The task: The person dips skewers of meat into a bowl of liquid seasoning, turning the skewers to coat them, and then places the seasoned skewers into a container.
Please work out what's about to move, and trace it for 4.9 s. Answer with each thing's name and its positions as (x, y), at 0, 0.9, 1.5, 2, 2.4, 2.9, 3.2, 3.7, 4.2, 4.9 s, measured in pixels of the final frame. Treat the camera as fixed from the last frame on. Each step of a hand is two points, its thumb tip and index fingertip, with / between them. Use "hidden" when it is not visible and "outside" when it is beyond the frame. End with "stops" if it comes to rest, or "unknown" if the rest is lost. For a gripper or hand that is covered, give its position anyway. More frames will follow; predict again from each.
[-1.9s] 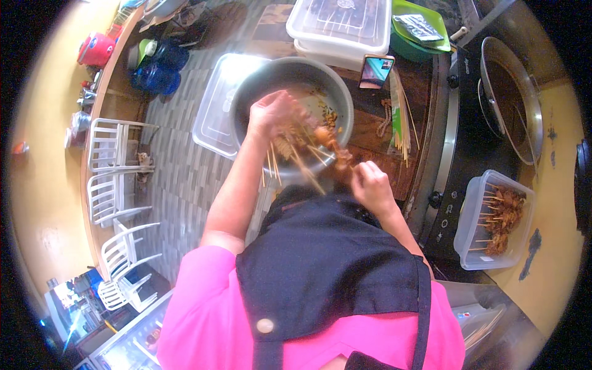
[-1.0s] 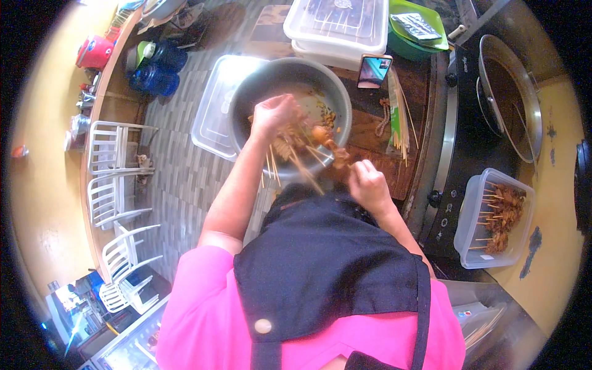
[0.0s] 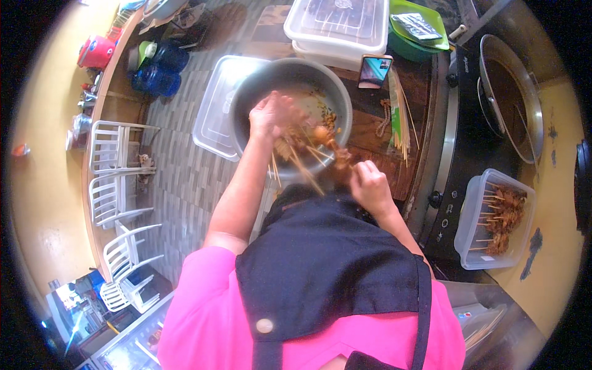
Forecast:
meat skewer with a round chunk: (322, 135) (307, 117) (308, 112) (309, 111) (308, 112) (325, 117) (337, 125) (332, 122) (328, 120) (323, 116)
left hand: (276, 93)/(278, 94) (303, 109)/(308, 111) (317, 116)/(322, 120) (318, 120)/(324, 124) (320, 124)/(326, 126) (322, 111)/(329, 109) (330, 111)/(338, 115) (328, 115)/(336, 120) (317, 104)/(325, 107) (308, 94)/(318, 94)
right hand: (355, 174)/(357, 171) (337, 157)/(339, 155) (337, 156)/(339, 155) (336, 155)/(338, 154) (336, 155)/(338, 154) (348, 162)/(350, 161) (356, 166)/(358, 165) (349, 165)/(352, 163) (342, 163)/(344, 162) (346, 157)/(349, 157)

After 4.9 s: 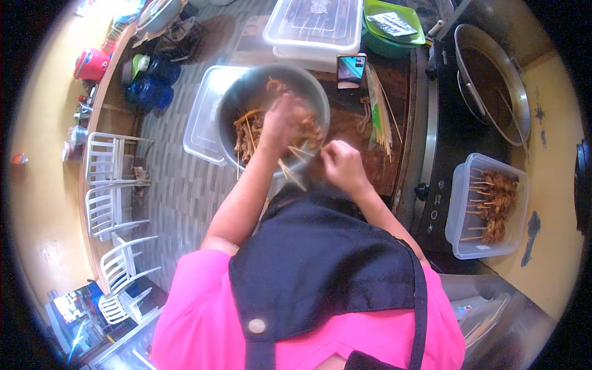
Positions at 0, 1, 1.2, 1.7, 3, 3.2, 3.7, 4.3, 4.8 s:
meat skewer with a round chunk: (301, 115) (299, 117) (298, 118) (298, 121) (304, 134) (305, 133) (306, 131) (306, 134) (306, 129)
left hand: (286, 96)/(297, 95) (284, 97)/(293, 93) (271, 92)/(280, 87) (271, 88)/(280, 87) (260, 86)/(262, 86) (262, 87)/(263, 87) (271, 89)/(272, 89) (264, 87)/(265, 85) (273, 89)/(272, 85)
right hand: (326, 153)/(328, 153) (324, 155)/(325, 155) (323, 156)/(326, 155) (323, 158)/(325, 157) (334, 167)/(336, 166) (335, 168)/(337, 166) (334, 165)/(337, 163) stops

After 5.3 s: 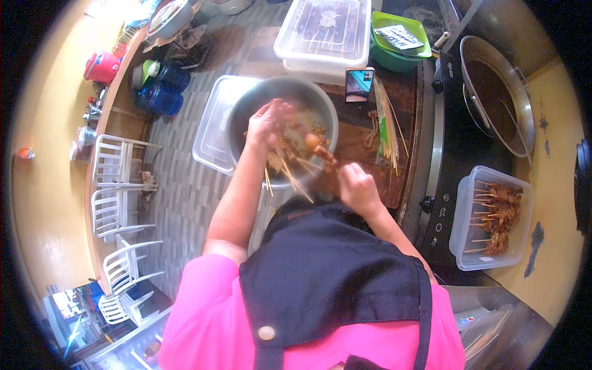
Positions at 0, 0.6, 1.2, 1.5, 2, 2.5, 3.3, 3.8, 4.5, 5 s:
meat skewer with a round chunk: (314, 142) (316, 142) (332, 128) (442, 126) (517, 206) (514, 203) (508, 209) (499, 203) stops
left hand: (277, 101)/(280, 101) (277, 104)/(284, 101) (277, 94)/(286, 92) (285, 107)/(292, 104) (287, 98)/(292, 96) (276, 99)/(281, 98) (277, 99)/(282, 98) (272, 103)/(278, 101) (249, 118)/(250, 114) (248, 130)/(248, 125)
right hand: (341, 176)/(343, 175) (342, 176)/(344, 175) (353, 170)/(356, 167) (430, 184)/(432, 183) (500, 208)/(497, 210) (498, 197)/(495, 198) (490, 207)/(489, 216) (494, 211)/(493, 216) (324, 166)/(330, 163) (321, 156)/(322, 157)

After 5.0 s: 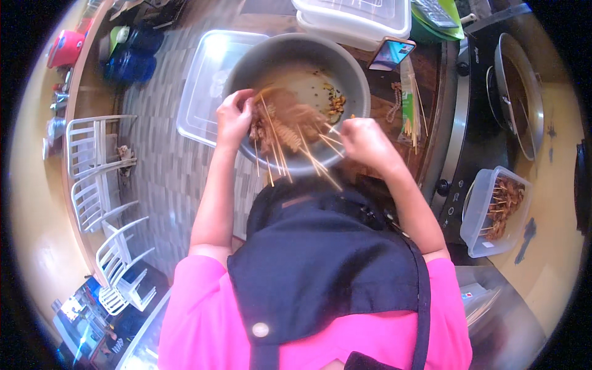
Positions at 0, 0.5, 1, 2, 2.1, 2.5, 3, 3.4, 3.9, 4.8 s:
skewer of coiled brown meat: (313, 120) (314, 106) (308, 105) (326, 93) stops
bamboo skewer of brown meat: (303, 127) (303, 127) (303, 127) (311, 126) (315, 121) (308, 120) (316, 119) stops
left hand: (249, 98)/(248, 91) (281, 103)/(276, 92) (282, 101)/(276, 89) (257, 95)/(262, 83) (251, 94)/(255, 82) (253, 100)/(255, 88) (270, 98)/(273, 95) (308, 112)/(306, 100) (302, 101)/(304, 94) (309, 106)/(310, 104)
right hand: (346, 135)/(346, 135) (348, 129)/(349, 127) (337, 131)/(341, 131) (344, 140)/(342, 138) (349, 137)/(348, 135) (332, 145)/(332, 143) (350, 148)/(352, 150) (337, 154)/(340, 154) (335, 157)/(338, 156) (332, 155)/(335, 153)

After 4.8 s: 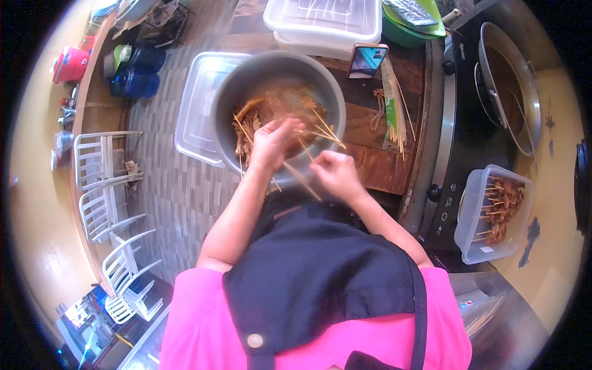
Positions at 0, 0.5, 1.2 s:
left hand: (289, 120)/(292, 117) (282, 108)/(287, 110) (259, 95)/(266, 96)

